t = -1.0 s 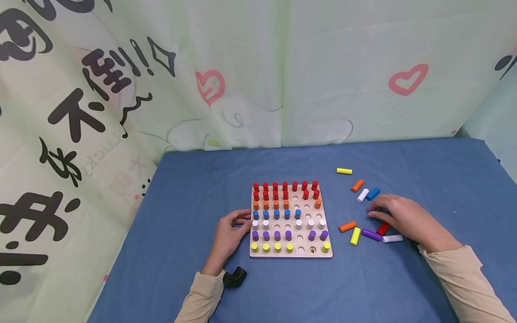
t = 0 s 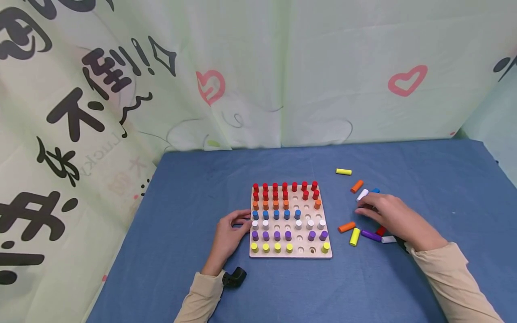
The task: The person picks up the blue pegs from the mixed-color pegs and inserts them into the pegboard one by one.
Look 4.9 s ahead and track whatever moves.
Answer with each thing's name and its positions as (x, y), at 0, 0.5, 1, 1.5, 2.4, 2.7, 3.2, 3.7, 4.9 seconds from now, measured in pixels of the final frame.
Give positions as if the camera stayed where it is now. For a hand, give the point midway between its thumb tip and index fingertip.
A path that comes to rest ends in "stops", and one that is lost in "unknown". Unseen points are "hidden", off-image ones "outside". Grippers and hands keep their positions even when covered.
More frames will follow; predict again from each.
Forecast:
blue peg: (368, 207) (360, 205) (353, 203) (343, 204) (328, 205) (323, 207) (316, 208) (312, 210) (312, 210)
right hand: (362, 213) (353, 209) (346, 207) (338, 207) (324, 209) (318, 210) (312, 213) stops

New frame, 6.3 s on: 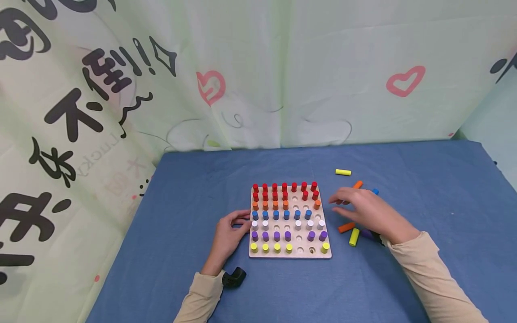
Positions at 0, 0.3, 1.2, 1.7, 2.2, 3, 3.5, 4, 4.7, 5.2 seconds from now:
blue peg: (375, 192) (375, 192) (375, 192) (375, 192) (375, 192) (372, 195) (375, 193) (375, 192) (371, 193) (364, 195)
right hand: (336, 208) (342, 207) (355, 202) (361, 200) (365, 200) (371, 196) (372, 197) (371, 195) (365, 195) (358, 198)

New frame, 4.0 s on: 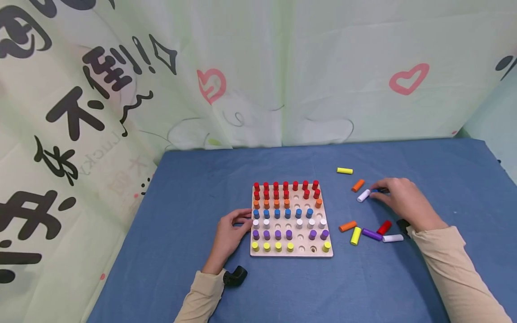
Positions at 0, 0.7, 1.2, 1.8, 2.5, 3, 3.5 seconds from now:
blue peg: (378, 191) (373, 192) (366, 194) (352, 199) (341, 201) (332, 205) hidden
right hand: (374, 194) (367, 194) (360, 197) (348, 202) (337, 203) (328, 207) unknown

